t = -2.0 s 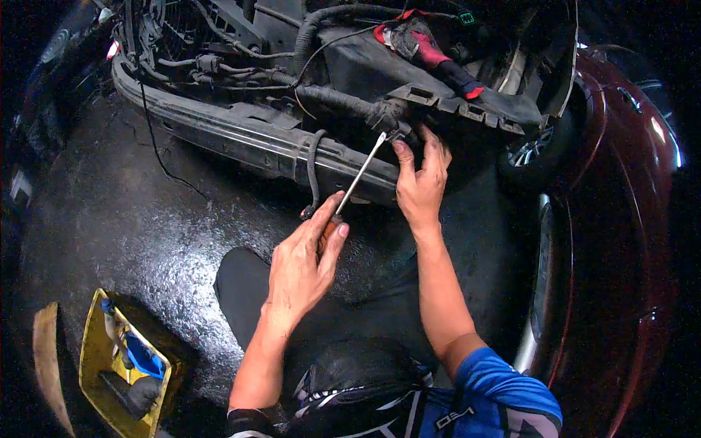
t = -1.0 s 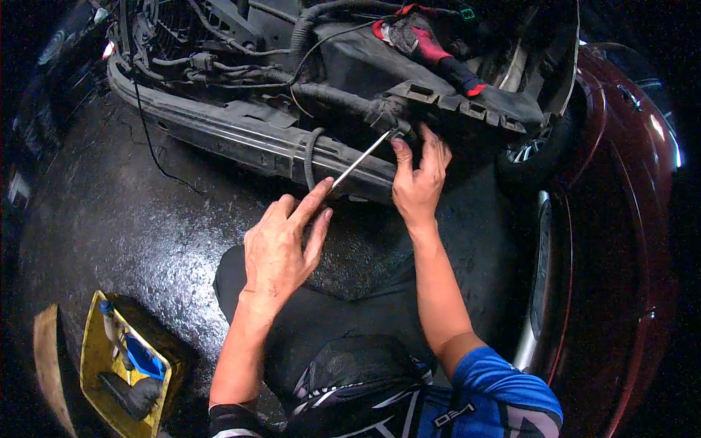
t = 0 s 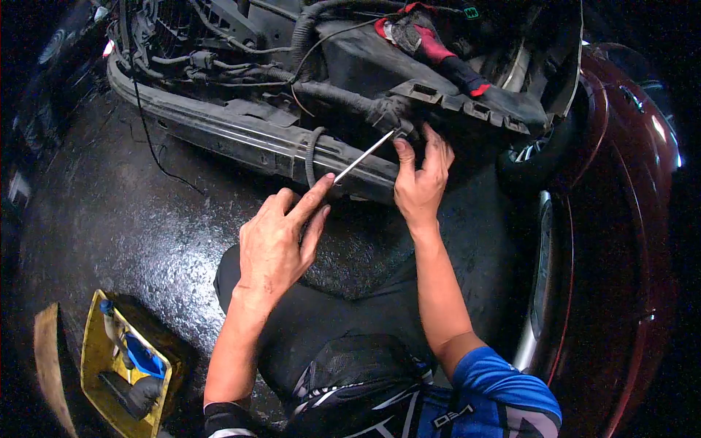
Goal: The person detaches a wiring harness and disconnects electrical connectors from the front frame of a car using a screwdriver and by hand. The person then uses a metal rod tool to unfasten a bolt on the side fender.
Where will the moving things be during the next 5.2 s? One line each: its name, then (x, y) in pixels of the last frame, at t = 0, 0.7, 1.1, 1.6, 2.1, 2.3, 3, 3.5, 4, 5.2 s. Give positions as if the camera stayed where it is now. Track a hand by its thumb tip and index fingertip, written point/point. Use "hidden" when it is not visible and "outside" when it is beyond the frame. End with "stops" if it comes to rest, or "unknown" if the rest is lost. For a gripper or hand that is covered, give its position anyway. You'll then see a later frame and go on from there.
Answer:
orange-handled flathead screwdriver: (335, 181) (338, 176) (339, 165) (339, 166) (342, 168) (347, 164) (340, 162) (341, 158) (340, 163) (402, 219)
left hand: (322, 213)/(331, 173) (316, 214)/(335, 169) (295, 218)/(337, 157) (297, 216)/(330, 162) (296, 215)/(336, 160) (310, 206)/(341, 160) (298, 203)/(330, 155) (296, 205)/(329, 156) (310, 199)/(329, 161) (385, 172)/(379, 147)
right hand: (399, 142)/(423, 125) (400, 141)/(422, 126) (401, 140)/(421, 127) (400, 140)/(421, 126) (389, 146)/(405, 145) (393, 145)/(411, 142) (393, 142)/(410, 146) (390, 143)/(409, 142) (390, 139)/(409, 139) (398, 228)/(386, 214)

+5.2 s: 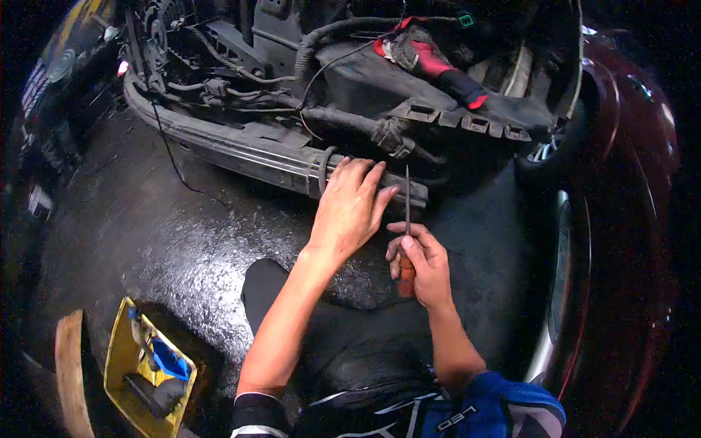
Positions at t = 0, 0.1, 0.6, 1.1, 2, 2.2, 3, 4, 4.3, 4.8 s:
orange-handled flathead screwdriver: (407, 232) (413, 230) (416, 228) (390, 233) (370, 227) (373, 228) (373, 227) (360, 211) (357, 212) (354, 217)
left hand: (389, 189)/(383, 165) (391, 187)/(385, 166) (396, 184)/(389, 168) (388, 177)/(386, 158) (383, 150)/(407, 163) (385, 150)/(407, 158) (386, 152)/(407, 159) (387, 153)/(406, 153) (388, 156)/(404, 152) (380, 152)/(400, 152)
right hand: (403, 240)/(392, 227) (401, 246)/(395, 225) (415, 251)/(405, 221) (384, 244)/(383, 226) (369, 235)/(366, 225) (370, 237)/(369, 224) (365, 236)/(372, 223) (356, 217)/(354, 211) (349, 213)/(360, 204) (342, 221)/(353, 208)

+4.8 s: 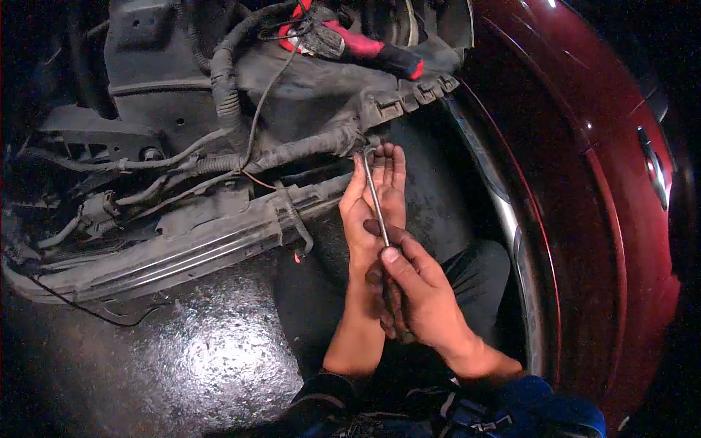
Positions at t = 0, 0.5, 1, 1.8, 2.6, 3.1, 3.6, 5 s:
orange-handled flathead screwdriver: (387, 243) (454, 247) (416, 166) (395, 144) (395, 147) stops
wiring harness with gray connector plug: (373, 142) (382, 146) (406, 146) (384, 141) (380, 144) stops
left hand: (352, 164)/(377, 155) (387, 186)/(361, 161) (372, 156)/(355, 122) (363, 160)/(350, 128) (359, 168)/(345, 130) (365, 165)/(354, 128) (361, 161)/(348, 136) (364, 163)/(355, 127)
right hand: (386, 256)/(371, 235) (443, 264)/(438, 251) (403, 162)/(408, 141) (386, 144)/(386, 136) (380, 145)/(383, 139) (375, 148)/(379, 138) stops

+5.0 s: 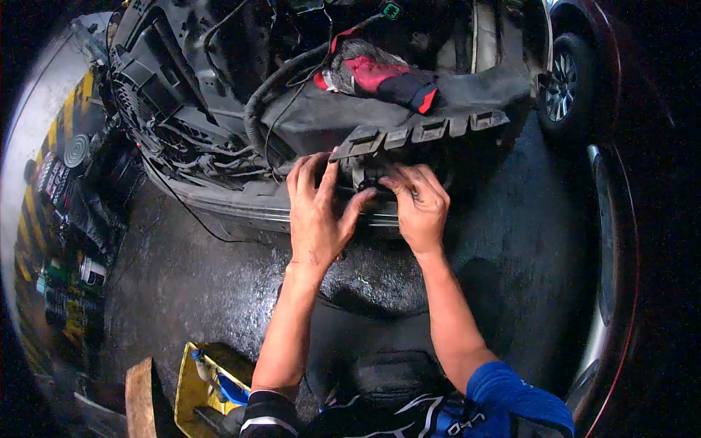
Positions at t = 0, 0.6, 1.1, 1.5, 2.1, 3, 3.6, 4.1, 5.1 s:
orange-handled flathead screwdriver: (411, 188) (414, 184) (413, 191) (413, 194) (414, 194) (420, 191) (458, 205) (475, 211) (467, 223)
wiring harness with gray connector plug: (375, 175) (375, 172) (374, 176) (371, 177) (372, 178) (375, 178) (416, 199) (449, 232) (435, 227)
thin corrugated cable: hidden hidden hidden hidden hidden hidden hidden (316, 211) (345, 206)
left hand: (361, 192)/(340, 157) (362, 193)/(336, 160) (353, 191)/(335, 162) (352, 189)/(336, 161) (346, 187)/(338, 158) (312, 197)/(332, 159) (340, 209)/(328, 184) (368, 228)/(366, 206) (347, 217)/(331, 195)
right hand: (393, 180)/(394, 169) (392, 176)/(394, 168) (392, 180)/(394, 172) (394, 181)/(396, 173) (397, 181)/(396, 174) (403, 182)/(404, 175) (436, 204)/(436, 190) (464, 211)/(458, 203) (448, 219)/(444, 212)

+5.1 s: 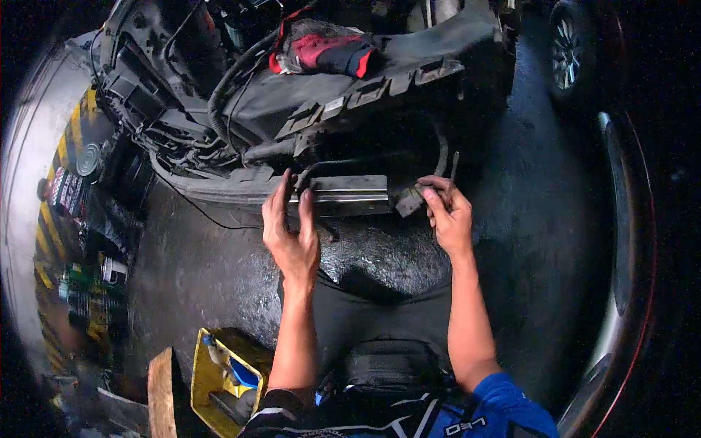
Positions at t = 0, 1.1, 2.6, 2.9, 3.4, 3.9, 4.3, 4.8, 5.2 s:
orange-handled flathead screwdriver: (449, 195) (459, 202) (463, 176) (459, 167) (463, 182) (456, 181) (440, 192) (435, 245) (447, 226)
wiring harness with gray connector plug: (411, 200) (415, 203) (420, 201) (417, 201) (405, 204) (402, 207) (400, 205) (417, 236) (420, 208)
thin corrugated cable: (302, 184) (310, 188) (407, 246) (405, 243) (391, 234) (376, 221) hidden hidden hidden
left hand: (306, 194)/(287, 174) (309, 195)/(294, 183) (413, 256)/(396, 248) (416, 253)/(397, 241) (383, 252)/(372, 241) (385, 269)/(376, 255) (329, 207)/(336, 203) (310, 38)/(320, 97) outside
right hand: (426, 191)/(423, 184) (434, 200)/(429, 183) (447, 161)/(447, 155) (441, 166)/(439, 152) (452, 167)/(453, 158) (452, 163)/(454, 159) (447, 154)/(437, 160) (450, 198)/(449, 200) (436, 172)/(427, 184)

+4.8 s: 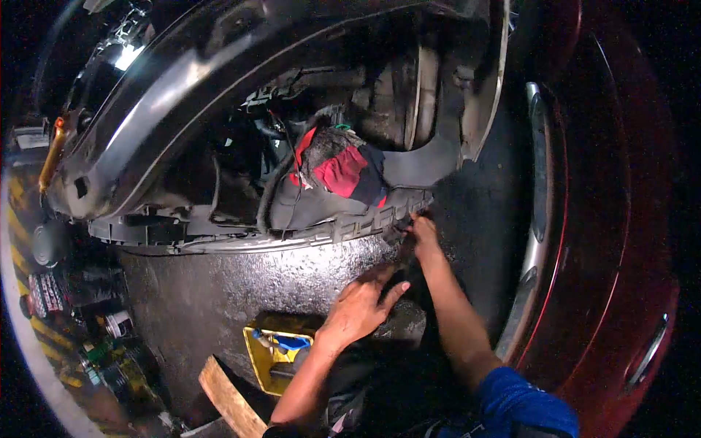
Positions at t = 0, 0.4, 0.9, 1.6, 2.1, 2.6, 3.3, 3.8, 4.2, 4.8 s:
orange-handled flathead screwdriver: (410, 243) (420, 250) (421, 249) (422, 248) (444, 239) (484, 259) (472, 258) (461, 211) (469, 204) (433, 242)
wiring harness with gray connector plug: (395, 233) (399, 229) (405, 238) (402, 234) (410, 232) (375, 234) (388, 235) (386, 233) (392, 233) (412, 230)
left hand: (406, 285)/(391, 270) (405, 176)/(392, 170) (412, 245)/(394, 238) (413, 233)/(397, 237) (422, 233)/(418, 229) (371, 238)/(372, 241) (395, 238)/(383, 242) (392, 238)/(385, 241) (404, 233)/(395, 238) (414, 230)/(399, 230)
right hand: (413, 214)/(412, 211) (409, 218)/(404, 222) (414, 217)/(413, 223) (416, 219)/(418, 231) (438, 218)/(431, 225) (479, 254)/(472, 246) (469, 256)/(459, 252) (456, 230)/(453, 209) (459, 220)/(458, 205) (423, 232)/(417, 234)

